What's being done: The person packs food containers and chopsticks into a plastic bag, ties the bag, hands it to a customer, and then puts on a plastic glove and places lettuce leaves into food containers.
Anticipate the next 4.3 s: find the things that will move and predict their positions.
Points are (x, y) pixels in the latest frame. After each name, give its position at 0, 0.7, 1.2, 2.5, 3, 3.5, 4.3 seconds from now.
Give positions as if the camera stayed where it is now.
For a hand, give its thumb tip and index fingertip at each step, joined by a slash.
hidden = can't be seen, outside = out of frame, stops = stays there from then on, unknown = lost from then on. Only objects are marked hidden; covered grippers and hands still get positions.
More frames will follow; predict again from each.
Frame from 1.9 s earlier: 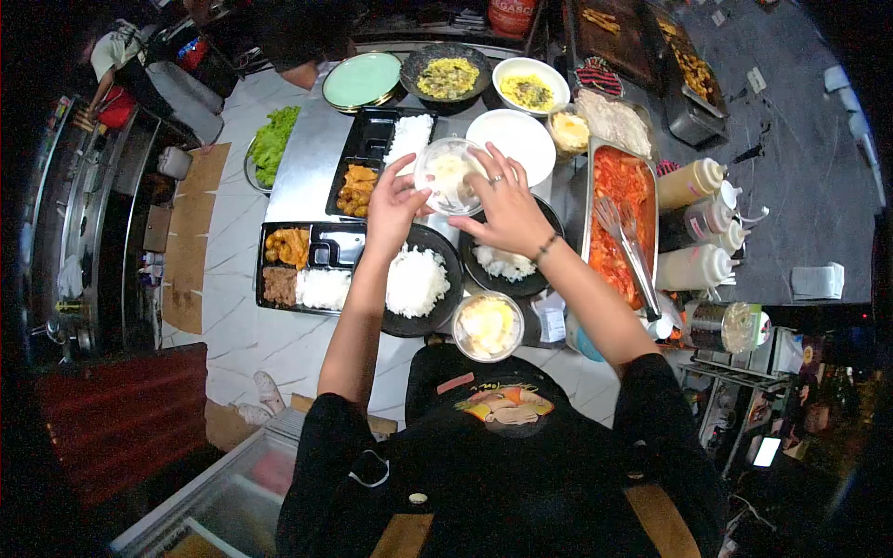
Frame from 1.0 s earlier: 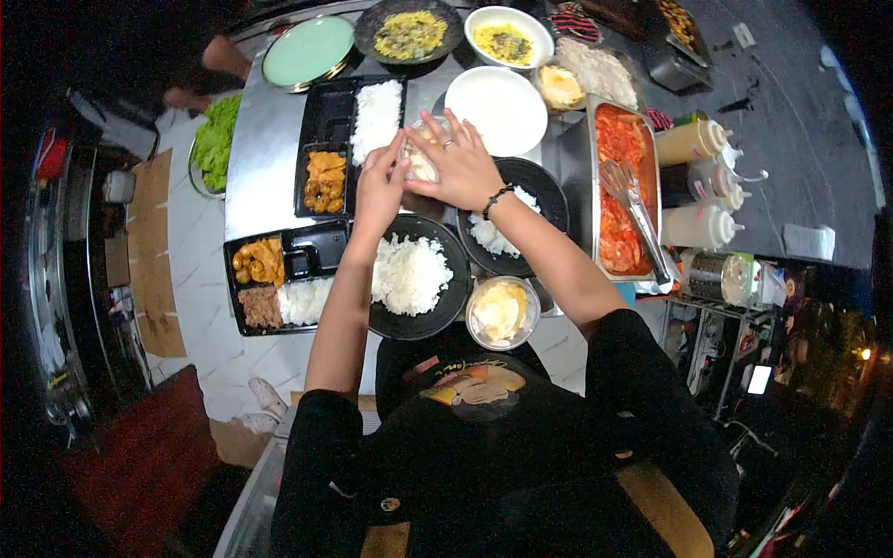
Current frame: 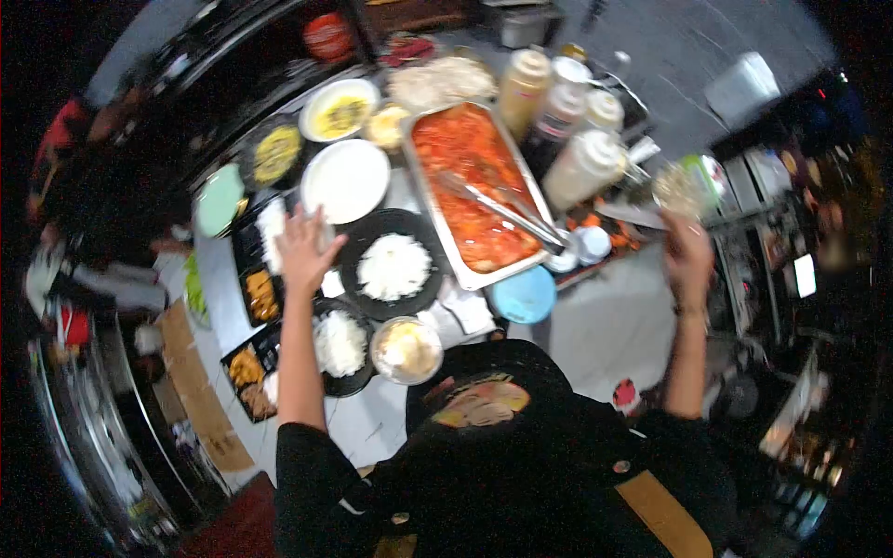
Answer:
clear lidded food cup: (389, 127) (389, 127) (389, 127) (368, 105) (270, 249) (272, 249) (281, 241)
clear plastic lid: (635, 216) (286, 187) (368, 122) hidden hidden hidden hidden
left hand: (343, 238)/(319, 204) (279, 180)/(280, 171) (346, 146)/(334, 138) (272, 229)/(261, 219) (278, 259)/(274, 248) (282, 260)/(277, 248) (392, 457)/(395, 456)
right hand: (666, 235)/(664, 208) (304, 206)/(252, 148) (379, 146)/(356, 98) (369, 111)/(328, 94) (294, 263)/(238, 243) (261, 278)/(244, 253) (497, 416)/(496, 400)

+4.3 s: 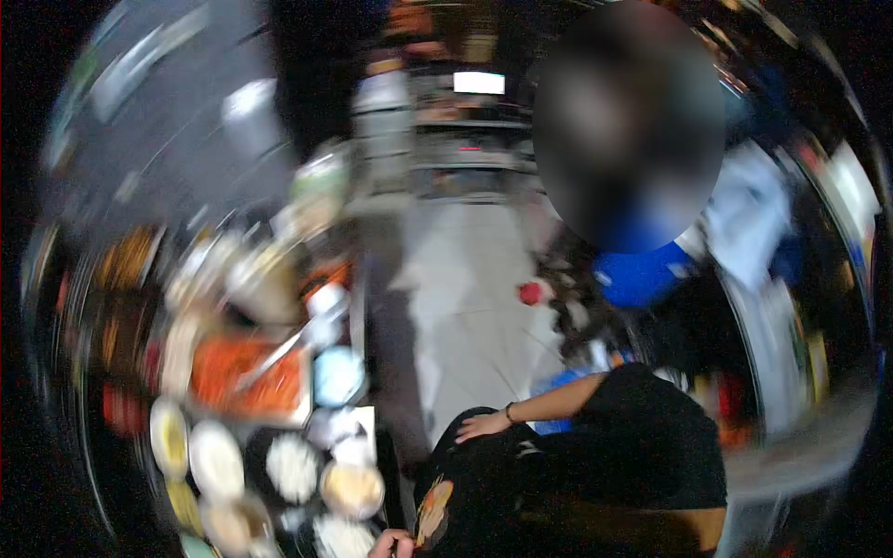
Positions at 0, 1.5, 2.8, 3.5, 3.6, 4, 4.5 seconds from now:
white plastic bag: hidden (613, 341) (467, 532) (482, 504) (481, 514) (481, 544) outside
left hand: (406, 536)/(412, 534) (567, 362)/(564, 364) (452, 540)/(448, 541) (492, 502)/(480, 508) (494, 517)/(491, 517) outside outside
right hand: (462, 433)/(451, 429) (603, 424)/(606, 414) (500, 499)/(486, 500) (486, 482)/(489, 483) (482, 491)/(485, 492) (482, 525)/(488, 520) outside

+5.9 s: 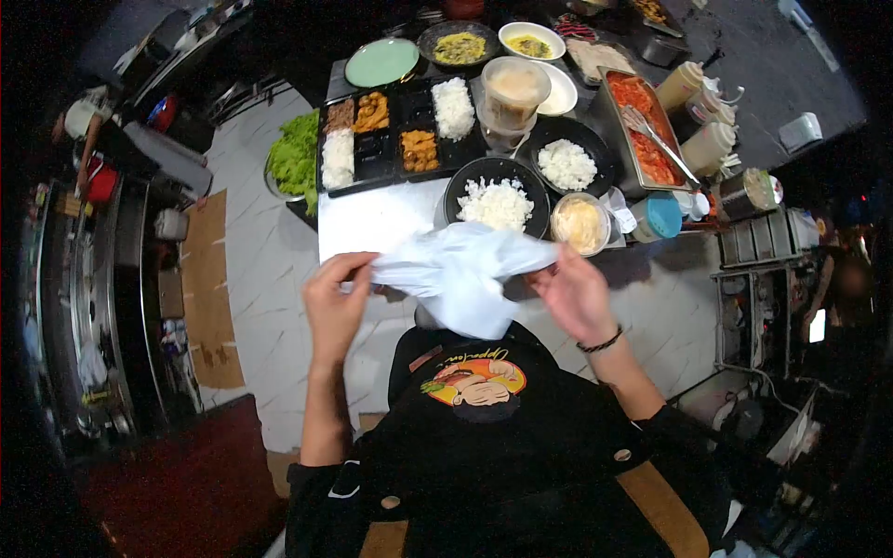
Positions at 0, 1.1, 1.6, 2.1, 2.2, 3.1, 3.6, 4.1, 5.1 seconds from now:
clear lidded food cup: (579, 223) (579, 223) (579, 223) (579, 223) (579, 223) (583, 235) (353, 227) (368, 214) (366, 188)
white plastic bag: (463, 272) (354, 293) (336, 274) (367, 240) (374, 252) (376, 237) (367, 236) (362, 246) (367, 238)
left hand: (374, 269)/(374, 258) (282, 273)/(284, 265) (285, 284)/(278, 250) (287, 270)/(286, 255) (299, 278)/(296, 261) (340, 270)/(316, 248) (330, 263)/(306, 236) (308, 266)/(296, 238) (310, 256)/(304, 234)
right hand: (563, 251)/(545, 246) (397, 287)/(387, 264) (346, 268)/(351, 261) (396, 219)/(403, 188) (386, 229)/(397, 201) (603, 240)/(610, 251) (386, 215)/(401, 214) (399, 200)/(408, 192) (490, 99)/(495, 51)

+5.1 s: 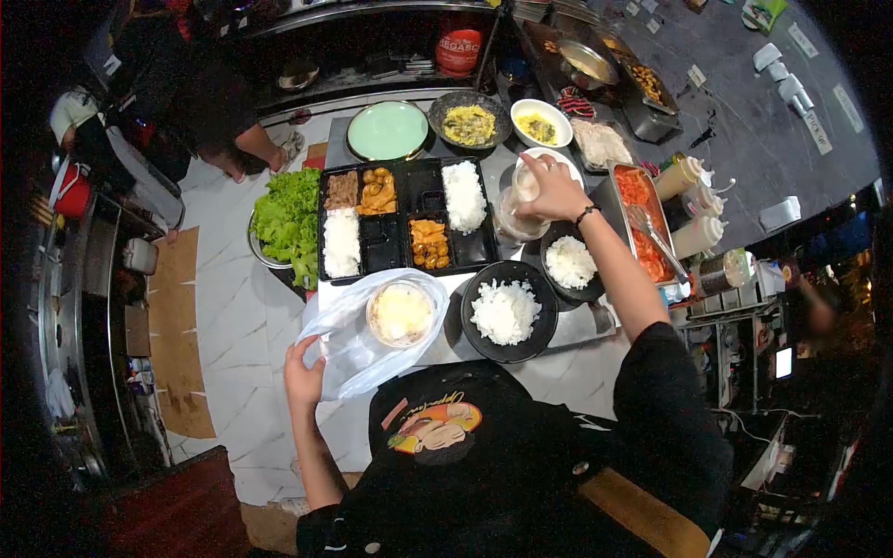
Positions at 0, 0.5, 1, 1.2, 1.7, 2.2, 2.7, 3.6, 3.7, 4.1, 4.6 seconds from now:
clear lidded food cup: (400, 312) (400, 312) (383, 324) (390, 325) (409, 342) (409, 342) (409, 342) (409, 342) (409, 342) (409, 342) (403, 337)
clear lidded food cup: (533, 184) (324, 335) (332, 344) (338, 349) stops
clear lidded food cup: (519, 220) (519, 220) (519, 220) (519, 220) (510, 223) (511, 217) (500, 211) (351, 304) stops
white plastic bag: (374, 332) (375, 337) (379, 333) (379, 333) (379, 333) (383, 329) (372, 323) (353, 343) (356, 344) (358, 345) (364, 343)
left hand: (322, 358)/(315, 334) (325, 370)/(306, 320) (329, 346)/(304, 305) (333, 354)/(314, 304) (333, 331)/(300, 286) (349, 285)/(335, 280) (337, 270)/(333, 264) (336, 254)/(340, 246) (339, 258)/(344, 249) (333, 264)/(336, 253) (355, 339)/(337, 332)
right hand: (518, 208)/(526, 152) (335, 349)/(320, 278) (378, 349)/(361, 303) (382, 353)/(364, 308) (490, 252)/(477, 193) (507, 235)/(496, 187) (490, 235)/(475, 163) (342, 326)/(338, 273) (341, 326)/(343, 274) (337, 319)/(338, 288) (382, 343)/(387, 305)

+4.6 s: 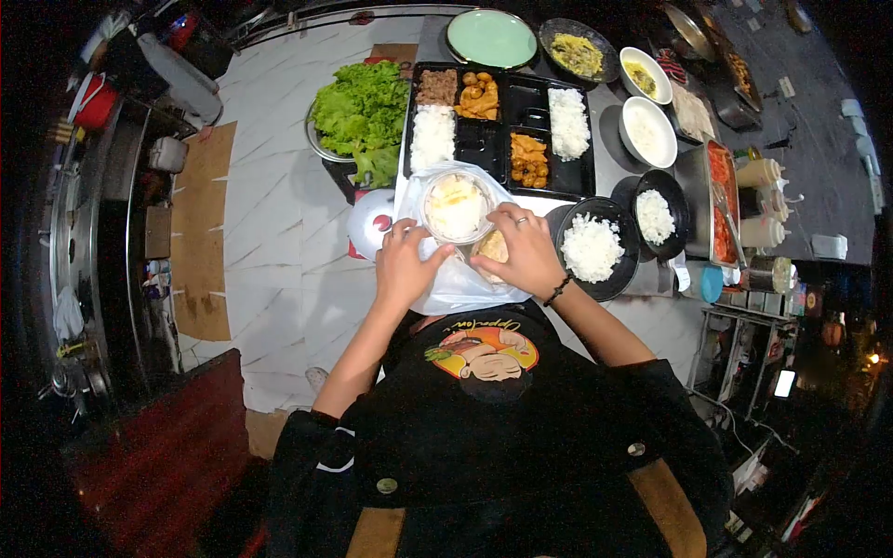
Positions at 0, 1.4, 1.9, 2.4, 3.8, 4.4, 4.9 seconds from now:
clear lidded food cup: (494, 254) (508, 258) (518, 263) (532, 262) hidden hidden hidden
clear lidded food cup: (435, 257) hidden (447, 270) (465, 241) hidden hidden hidden
clear lidded food cup: (456, 206) (456, 206) (470, 226) (500, 215) (521, 224) (515, 224) (512, 233)
white plastic bag: (458, 254) (465, 250) (476, 247) (508, 230) (538, 251) (528, 257) (525, 266)
left hand: (449, 248)/(425, 238) (387, 201)/(373, 201) (368, 269)/(341, 222) (390, 300)/(351, 191) (445, 247)/(417, 195) (423, 247)/(407, 189) (404, 242)/(410, 181)
right hand: (483, 257)/(496, 216) (545, 247)/(538, 228) (601, 277)/(600, 269) (637, 301)/(616, 287) (691, 263)/(684, 262) (682, 254)/(685, 256) (697, 261)/(689, 259)

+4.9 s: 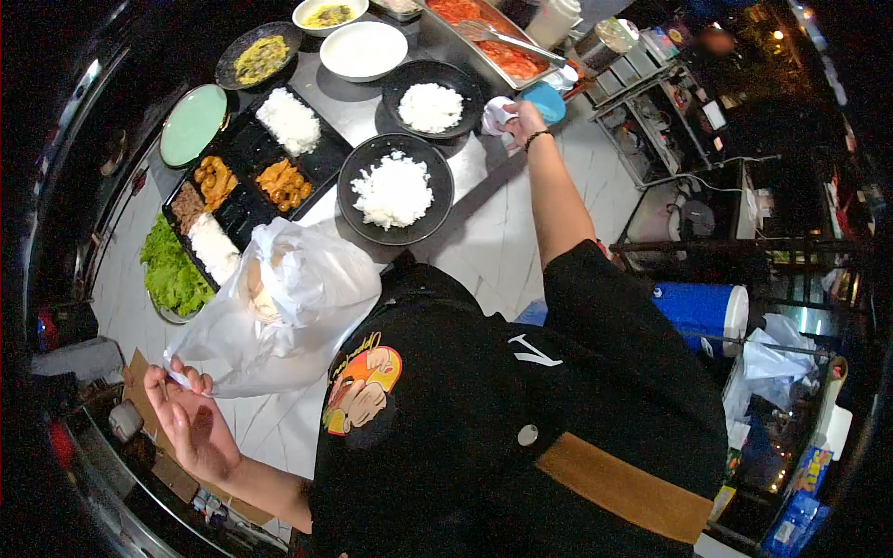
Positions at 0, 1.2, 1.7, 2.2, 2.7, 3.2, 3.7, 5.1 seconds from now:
clear lidded food cup: (271, 286) (273, 264) hidden hidden hidden (223, 314) (188, 351) hidden
white plastic bag: (286, 310) (276, 296) (323, 305) (329, 317) (286, 292) (240, 328) (208, 366) (301, 267)
paper receipt: (498, 117) (467, 165) (381, 276) (363, 271) hidden hidden hidden hidden
left hand: (177, 408)/(158, 360) (255, 382)/(180, 369) (325, 271)/(246, 220) (340, 278)/(266, 222) (281, 328)/(183, 297) (221, 407)/(202, 380) (207, 416)/(176, 361) (184, 328)/(179, 321)
right hand: (505, 101)/(502, 105) (481, 165)/(471, 157) (382, 286)/(391, 270) (381, 310)/(361, 285) (495, 129)/(512, 133) (485, 141)/(473, 122) (270, 351)/(264, 336) (628, 6)/(625, 8)

